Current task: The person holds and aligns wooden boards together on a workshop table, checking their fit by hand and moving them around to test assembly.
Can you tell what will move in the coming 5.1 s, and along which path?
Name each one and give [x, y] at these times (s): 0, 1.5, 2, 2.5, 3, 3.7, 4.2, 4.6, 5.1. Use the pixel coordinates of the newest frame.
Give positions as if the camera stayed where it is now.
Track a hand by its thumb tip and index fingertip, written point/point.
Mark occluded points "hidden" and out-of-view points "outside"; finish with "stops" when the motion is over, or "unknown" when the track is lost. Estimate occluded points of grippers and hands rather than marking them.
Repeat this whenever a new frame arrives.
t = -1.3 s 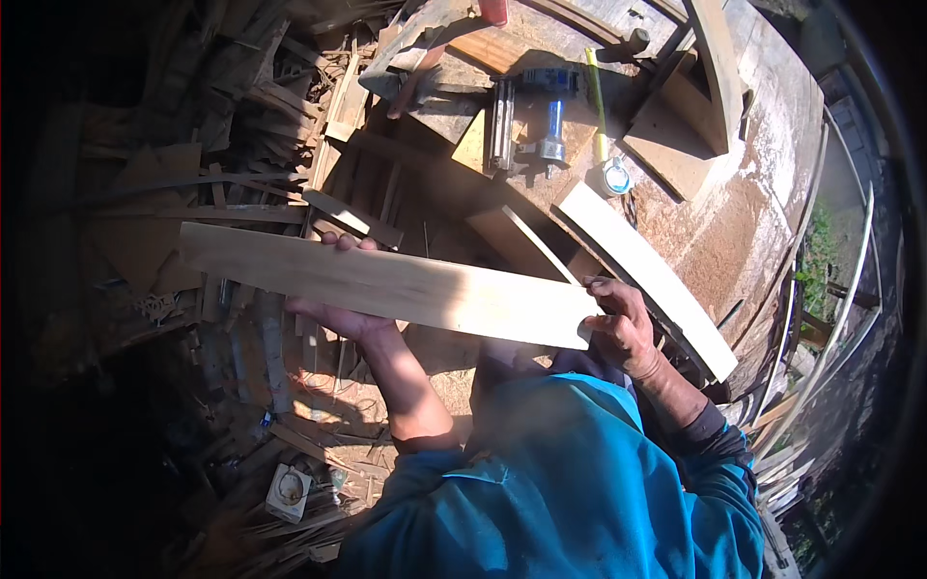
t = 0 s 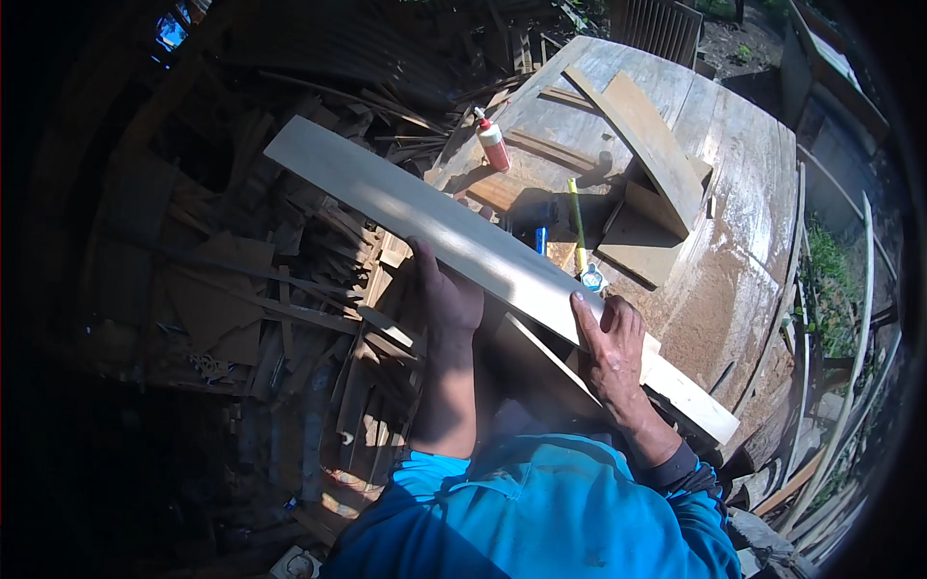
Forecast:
long narrow pale wooden plank: [442, 232] [601, 107] [610, 113] [608, 120] [608, 121] [606, 123] [606, 122] [613, 121] [617, 114]
left hand: [405, 239]/[440, 202] [526, 41]/[520, 45] [534, 38]/[534, 45] [525, 41]/[526, 48] [523, 37]/[521, 43] [516, 34]/[515, 40] [537, 56]/[534, 64] [549, 59]/[548, 64] [552, 53]/[549, 56]
right hand: [601, 341]/[579, 297] [639, 159]/[641, 131] [636, 157]/[639, 135] [637, 154]/[643, 141] [642, 153]/[643, 144] [632, 159]/[647, 138] [635, 166]/[644, 140] [634, 166]/[651, 137] [647, 154]/[652, 130]

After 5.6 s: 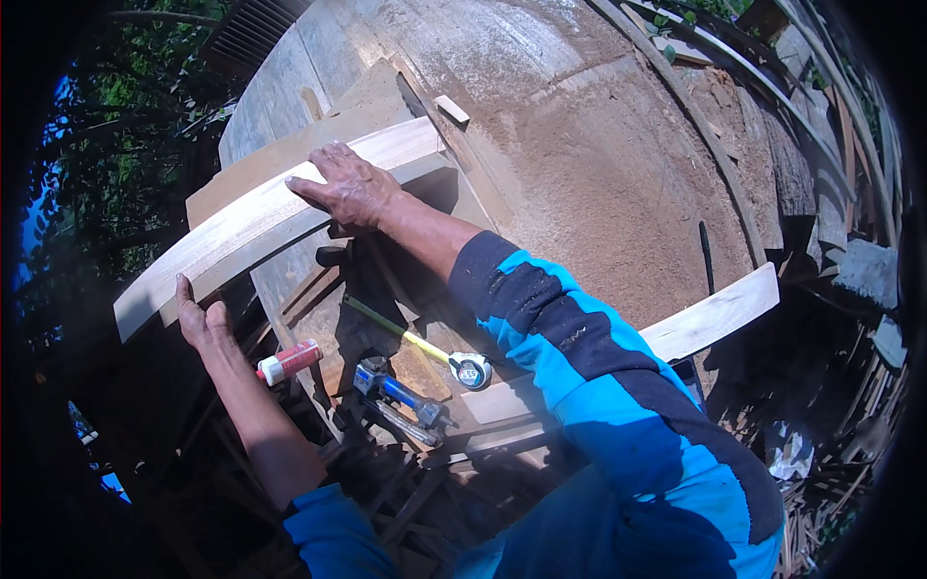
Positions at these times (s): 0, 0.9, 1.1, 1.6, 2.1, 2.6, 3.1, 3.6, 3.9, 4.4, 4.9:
long narrow pale wooden plank: [264, 213] [261, 200] [262, 196] [260, 194] [260, 191] [258, 188] [258, 185] [257, 181] [257, 178] [254, 176] [253, 171]
left hand: [180, 275]/[186, 268] [173, 263]/[180, 257] [173, 262]/[180, 254] [171, 259]/[176, 253] [168, 256]/[173, 251] [167, 253]/[172, 248] [167, 251]/[172, 246] [166, 246]/[172, 241] [166, 243]/[172, 239] [166, 241]/[173, 236] [166, 233]/[172, 229]
right hand: [335, 219]/[290, 181] [327, 198]/[288, 172] [322, 194]/[285, 170] [322, 189]/[287, 170] [321, 185]/[283, 165] [320, 184]/[281, 162] [323, 189]/[282, 160] [314, 176]/[279, 155] [314, 172]/[278, 151] [319, 180]/[279, 149] [315, 175]/[275, 143]

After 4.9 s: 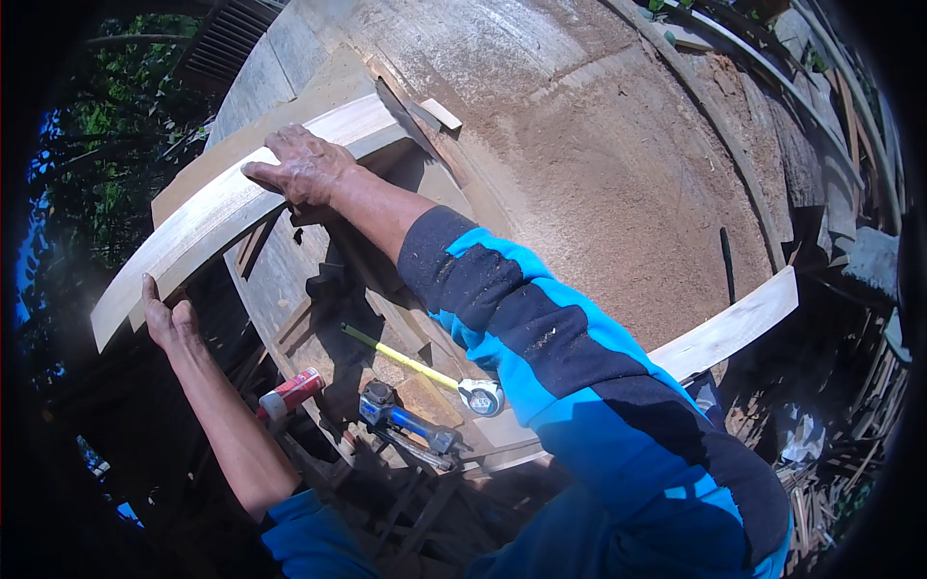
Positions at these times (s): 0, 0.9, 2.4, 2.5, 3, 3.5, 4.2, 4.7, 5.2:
long narrow pale wooden plank: [229, 200] [239, 246] [178, 358] [187, 389] [268, 449] outside [507, 513] [514, 508] outside
wide wooden board: [507, 462] [507, 462] [507, 462] [507, 462] [507, 462] [507, 462] [551, 433] [581, 439] outside
left hand: [146, 274]/[153, 268] [173, 309]/[179, 305] [135, 443]/[138, 430] [147, 474]/[152, 460] [270, 535]/[274, 525] outside [546, 517]/[510, 521] [546, 520]/[507, 509] outside/[440, 574]
right hand: [295, 201]/[248, 169] [318, 224]/[268, 204] [185, 381]/[174, 360] [176, 447]/[165, 419] [276, 572]/[273, 558] [378, 576]/[367, 572] [621, 408]/[593, 403] [631, 419]/[615, 419] outside

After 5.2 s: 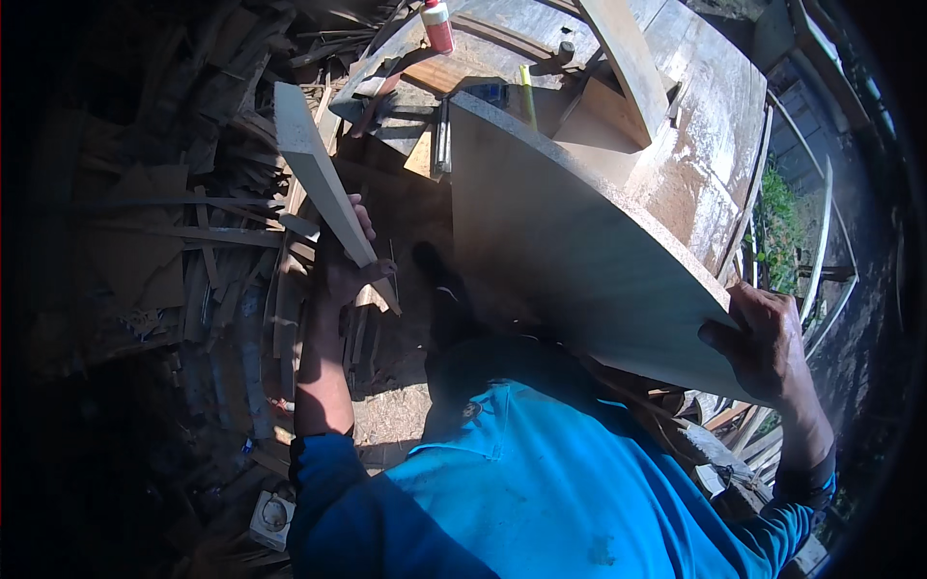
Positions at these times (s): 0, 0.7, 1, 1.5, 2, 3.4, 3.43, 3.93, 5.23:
long narrow pale wooden plank: [330, 195] [398, 133] [400, 132] [430, 137] [489, 152] [468, 161] [474, 160] [504, 144] [587, 37]
wide wooden board: [587, 261] [591, 270] [601, 270] [600, 281] [553, 256] [418, 224] [410, 231] [420, 238] [501, 207]
left hand: [391, 272]/[355, 200] [448, 221]/[442, 147] [441, 206]/[443, 146] [469, 208]/[453, 168] [468, 221]/[469, 174] [441, 227]/[431, 166] [447, 225]/[437, 163] [488, 202]/[485, 145] [558, 147]/[534, 33]
right hand: [713, 336]/[742, 328] [738, 333]/[762, 337] [721, 327]/[743, 327] [718, 341]/[745, 343] [700, 348]/[724, 339] [442, 157]/[435, 126] [437, 158]/[431, 129] [419, 157]/[440, 145] [555, 47]/outside

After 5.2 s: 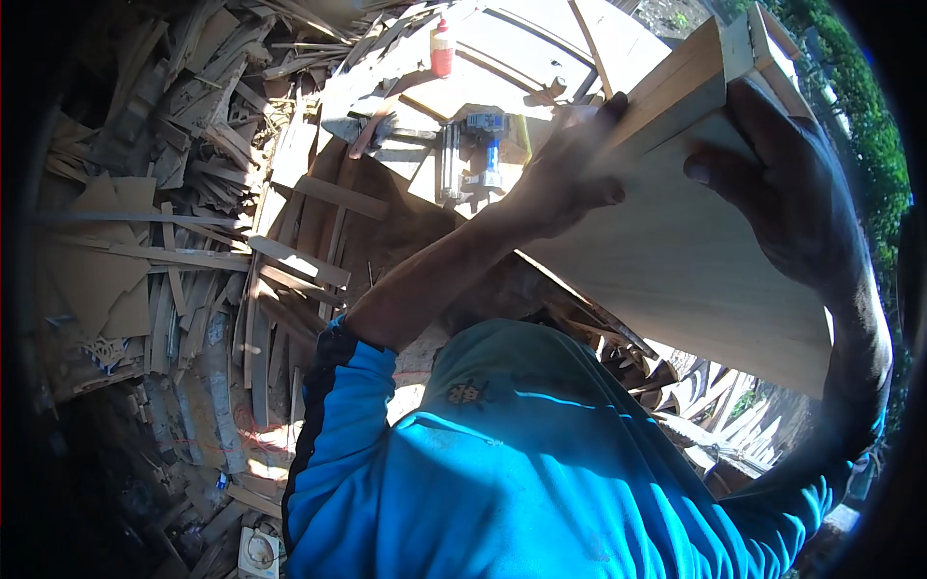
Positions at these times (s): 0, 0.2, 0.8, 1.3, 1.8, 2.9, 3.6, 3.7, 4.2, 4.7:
long narrow pale wooden plank: [652, 113] [633, 108] [598, 97] [580, 118] [439, 93] [443, 221] [496, 139] [512, 141] [536, 128] [458, 134]
wide wooden board: [681, 261] [679, 259] [660, 255] [667, 279] [658, 306] [649, 278] [651, 250] [659, 249] [684, 255] [661, 267]
left hand: [611, 193]/[618, 104] [606, 190]/[597, 98] [582, 171]/[572, 87] [566, 200]/[545, 117] [504, 207]/[500, 176] [482, 226]/[472, 209] [468, 203]/[464, 184] [462, 195]/[473, 175] [482, 197]/[497, 174] [433, 249]/[433, 228]
right hand: [699, 162]/[703, 113] [674, 160]/[685, 105] [639, 139]/[647, 88] [635, 186]/[655, 137] [622, 203]/[619, 175] [759, 313]/[762, 275] [769, 283]/[770, 274] [764, 288]/[768, 274] [764, 293]/[767, 272] [766, 298]/[768, 276]

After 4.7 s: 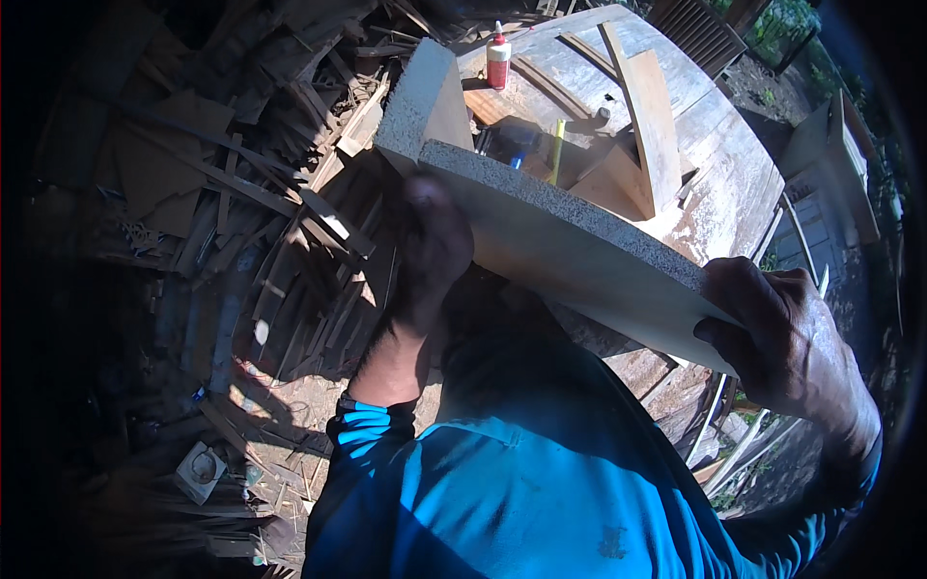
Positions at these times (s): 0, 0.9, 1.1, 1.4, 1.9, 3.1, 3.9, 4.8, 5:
long narrow pale wooden plank: [432, 116] [436, 126] [433, 124] [430, 124] [436, 118] [437, 118] [452, 160] [415, 206] [435, 198]
wide wooden board: [572, 261] [607, 290] [605, 290] [608, 289] [608, 286] [629, 283] [648, 303] [606, 352] [618, 343]
long narrow whitish wooden plank: [610, 278] [610, 278] [610, 278] [610, 278] [610, 278] [610, 278] [610, 278] [632, 283] [702, 223]
left hand: [390, 206]/[392, 187] [413, 194]/[424, 165] [406, 186]/[417, 163] [402, 192]/[412, 156] [406, 177]/[420, 152] [527, 159]/[403, 133] [455, 186]/[386, 160] [337, 248]/[309, 220] [380, 258]/[340, 222]
right hand: [704, 332]/[706, 298] [705, 347]/[695, 295] [704, 346]/[691, 294] [707, 336]/[690, 286] [707, 323]/[692, 285] [706, 317]/[696, 273] [765, 292]/[752, 274] [646, 326]/[643, 292] [714, 319]/[712, 263]

